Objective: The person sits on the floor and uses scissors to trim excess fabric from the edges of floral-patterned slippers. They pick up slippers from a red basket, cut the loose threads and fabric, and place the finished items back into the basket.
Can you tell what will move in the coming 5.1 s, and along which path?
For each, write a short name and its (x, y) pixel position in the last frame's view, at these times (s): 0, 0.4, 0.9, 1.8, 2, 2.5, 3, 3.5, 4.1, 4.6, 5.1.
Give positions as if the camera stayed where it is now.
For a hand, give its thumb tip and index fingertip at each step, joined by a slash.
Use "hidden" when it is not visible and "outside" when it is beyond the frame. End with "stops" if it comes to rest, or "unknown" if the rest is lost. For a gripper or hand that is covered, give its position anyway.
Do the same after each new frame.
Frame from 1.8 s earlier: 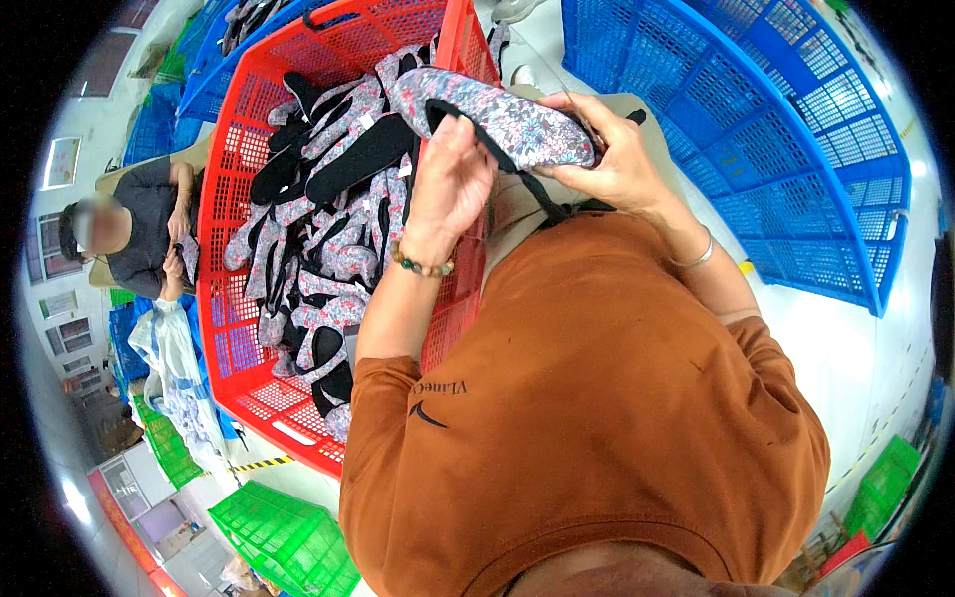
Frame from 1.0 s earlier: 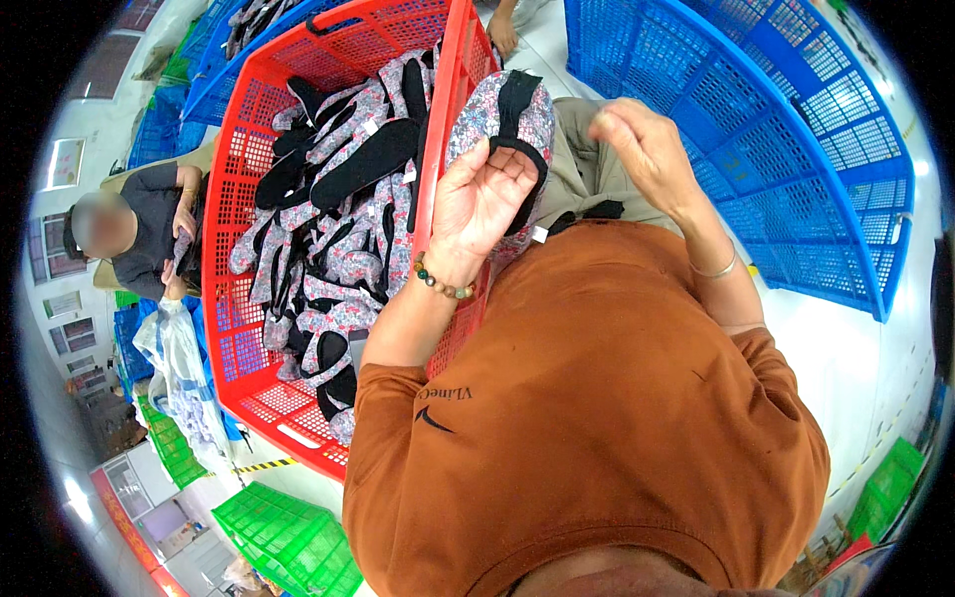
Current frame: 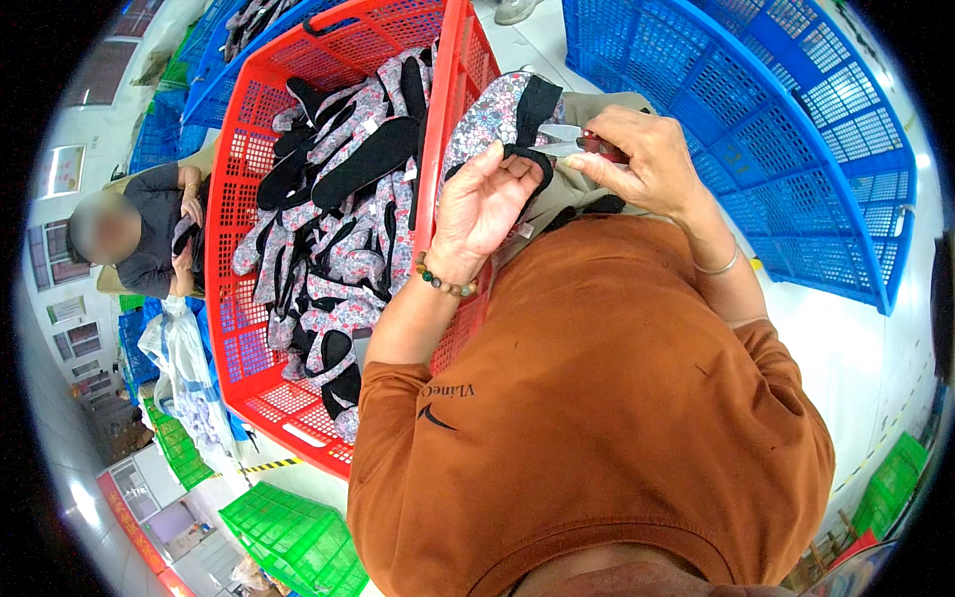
floral slipper with black sole: (501, 134) (501, 134) (502, 136) (505, 138) (507, 139) (506, 138) (497, 150) (507, 148) (541, 219) (519, 204) (504, 119)
red-handled scissors: (575, 143) (574, 143) (569, 152) (560, 156) (576, 114) (586, 108) (553, 155) (567, 110) (545, 156) (549, 152) (570, 139)
left hand: (490, 143)/(510, 137) (486, 145)/(508, 138) (493, 150)/(515, 143) (499, 154)/(523, 144) (497, 151)/(519, 141) (481, 146)/(503, 131) (454, 138)/(463, 127) (464, 139)/(486, 119) (566, 272)/(588, 222) (562, 275)/(594, 254) (538, 184)/(549, 133)
right hand: (570, 166)/(598, 150) (572, 166)/(598, 149) (567, 177)/(595, 153) (559, 173)/(584, 161) (575, 137)/(601, 137) (569, 134)/(578, 132) (548, 175)/(572, 151) (569, 129)/(582, 143) (547, 173)/(529, 169) (561, 189)/(526, 177) (546, 175)/(558, 115)

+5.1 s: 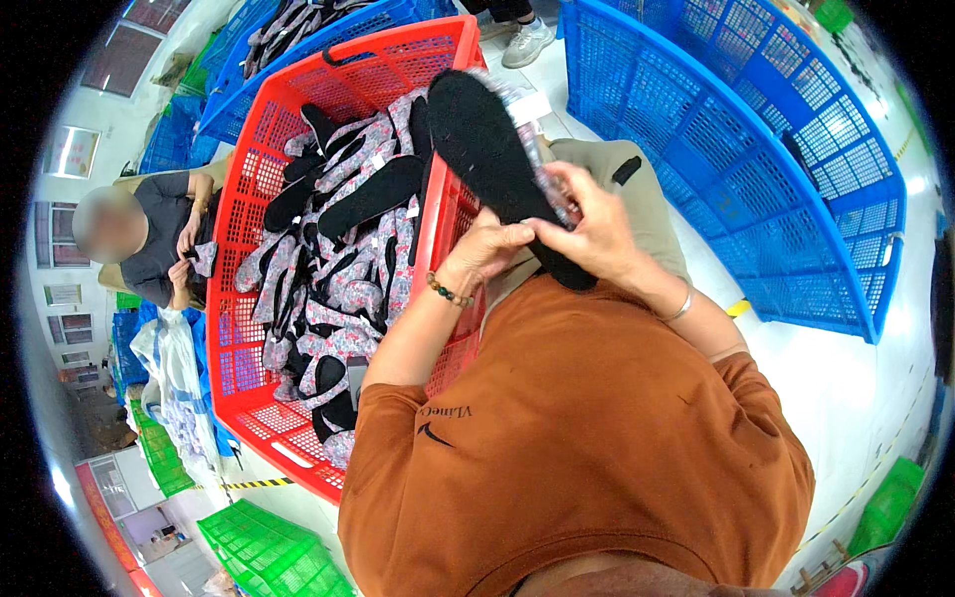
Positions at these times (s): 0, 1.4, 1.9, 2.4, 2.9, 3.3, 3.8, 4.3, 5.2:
left hand: (530, 229)/(544, 181) (268, 391)/(146, 75) unknown
right hand: (538, 220)/(552, 165) (878, 509)/(857, 508) unknown

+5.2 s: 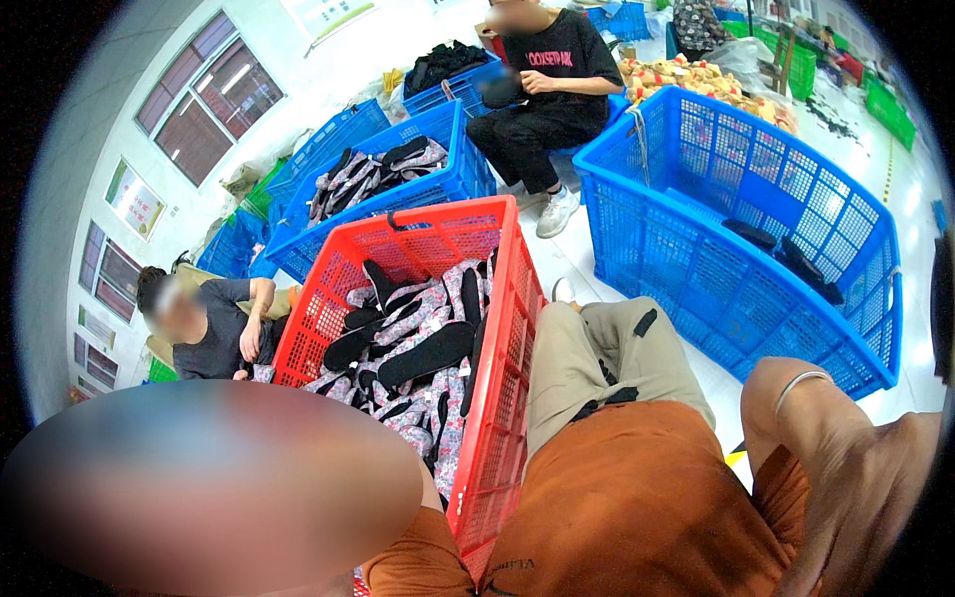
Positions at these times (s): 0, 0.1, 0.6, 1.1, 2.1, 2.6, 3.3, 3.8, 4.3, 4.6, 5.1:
red-handled scissors: hidden hidden hidden hidden hidden hidden (700, 308) (651, 313) (644, 314) (630, 314) (603, 317)

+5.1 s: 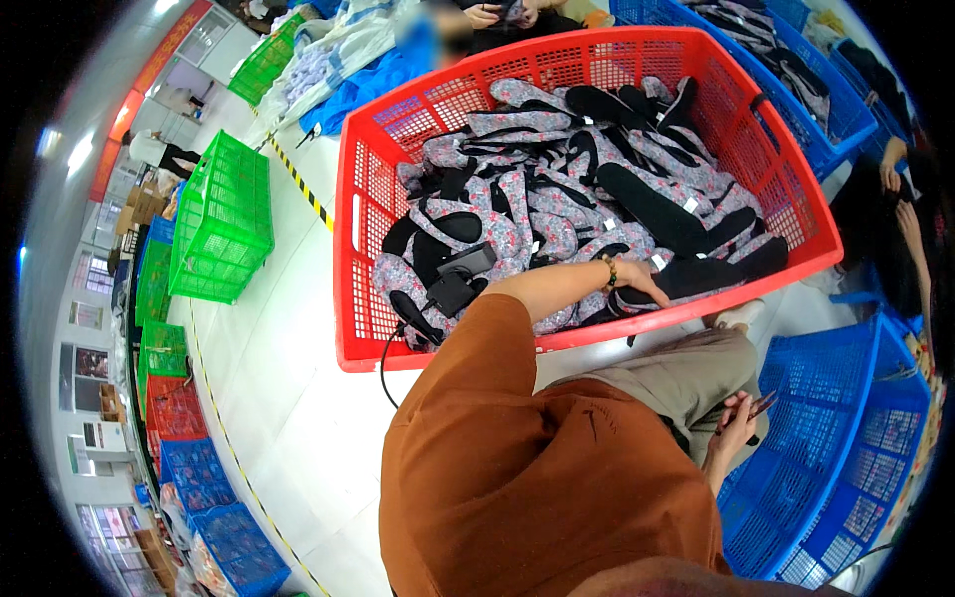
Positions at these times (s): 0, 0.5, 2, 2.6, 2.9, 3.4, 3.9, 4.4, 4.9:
red-handled scissors: (754, 409) (749, 419) (753, 468) (737, 481) (764, 466) (809, 436) (750, 505) (768, 505) (743, 469)
stack of floral slippers: (689, 279) (681, 242) (717, 257) (694, 475) (696, 460) (700, 457) (700, 475) stops
floral slipper with black sole: hidden hidden (699, 165) (754, 409) (756, 401) (769, 376) (790, 408) (791, 426) (742, 430)
left hand: (669, 306)/(653, 275) (632, 245)/(635, 220) (643, 251)/(646, 212) (686, 436)/(694, 407) (733, 377)/(730, 370) (714, 416)/(731, 409) (802, 339)/(800, 354) (770, 422)/(802, 431) (723, 443)/(744, 431)
right hand: (750, 400)/(740, 396) (748, 407)/(739, 404) (751, 458)/(743, 448) (731, 476)/(725, 473) (746, 460)/(744, 460) (789, 416)/(799, 417) (752, 481)/(766, 487) (748, 479)/(782, 473) (724, 446)/(744, 444)

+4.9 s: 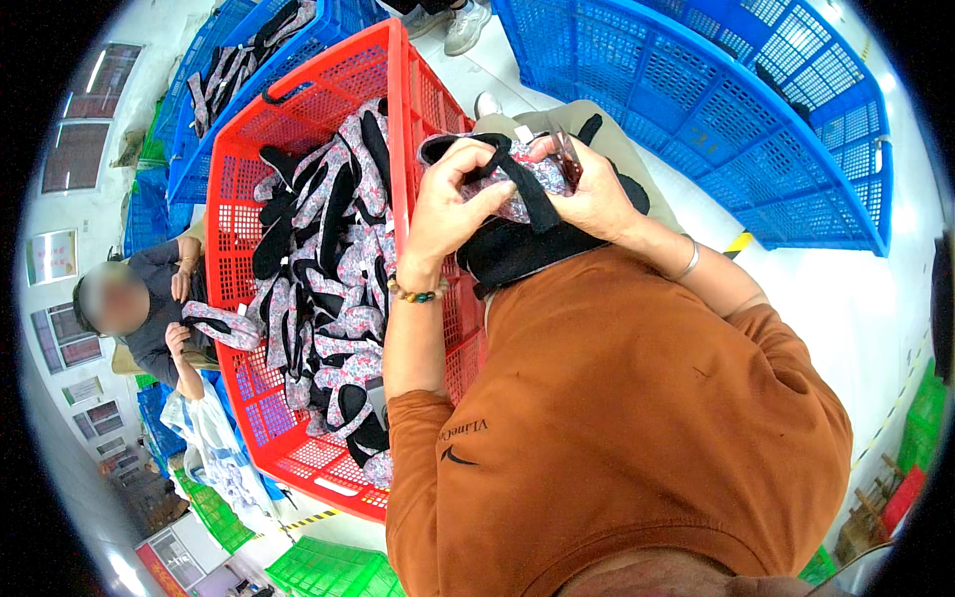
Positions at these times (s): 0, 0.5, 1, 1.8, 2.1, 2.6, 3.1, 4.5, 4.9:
red-handled scissors: (567, 160) (576, 159) (585, 159) (566, 206) (572, 187) (584, 196) (585, 204) (601, 189) (569, 116)
floral slipper with black sole: (504, 172) (512, 211) (507, 222) (516, 232) (523, 217) (519, 234) (532, 229) (532, 242) (540, 242)
left hand: (513, 201)/(504, 170) (529, 206)/(529, 174) (512, 182)/(518, 173) (519, 169)/(532, 174) (518, 203)/(523, 188) (509, 204)/(516, 196) (518, 204)/(525, 195) (521, 240)/(526, 210) (532, 242)/(528, 213)
right hand: (526, 194)/(534, 161) (520, 168)/(526, 160) (595, 175)/(604, 167) (571, 220)/(602, 193) (576, 209)/(600, 189) (584, 224)/(608, 192) (585, 227)/(611, 201) (580, 214)/(588, 196) (563, 163)/(563, 161)

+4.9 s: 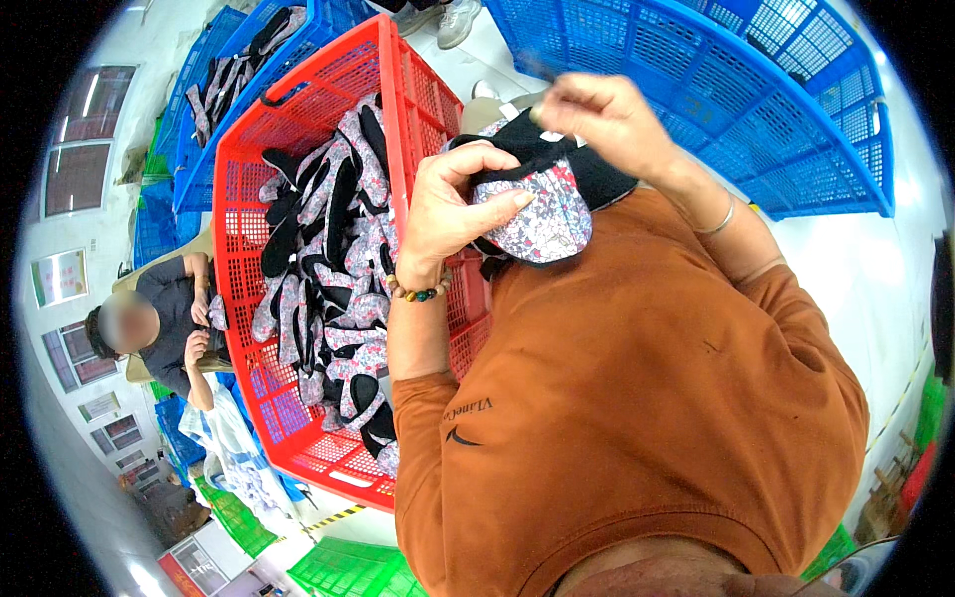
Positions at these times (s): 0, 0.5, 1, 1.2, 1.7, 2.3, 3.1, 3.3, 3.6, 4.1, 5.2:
red-handled scissors: (546, 78) (576, 138) (559, 160) (580, 120) (595, 80) (550, 134) (594, 105) (579, 108) (529, 121) (528, 150) (549, 167)
floral slipper with black sole: (530, 201) (525, 197) (532, 208) (531, 203) (541, 198) (537, 183) (520, 161) (510, 132) (498, 214) (500, 245) (508, 249)
left hand: (522, 201)/(516, 174) (516, 200)/(510, 171) (532, 206)/(528, 178) (528, 202)/(522, 176) (516, 202)/(506, 187) (522, 179)/(520, 159) (481, 164)/(497, 123) (459, 142)/(471, 101) (478, 172)/(492, 134) (488, 193)/(504, 176) (518, 192)/(521, 177)
right hand: (544, 121)/(546, 122) (587, 157)/(599, 135) (575, 168)/(606, 137) (588, 140)/(611, 118) (585, 130)/(582, 131) (559, 206)/(544, 154) (569, 146)/(566, 109) (523, 158)/(548, 82) (547, 137)/(536, 109) (525, 178)/(508, 168) (552, 189)/(584, 163)

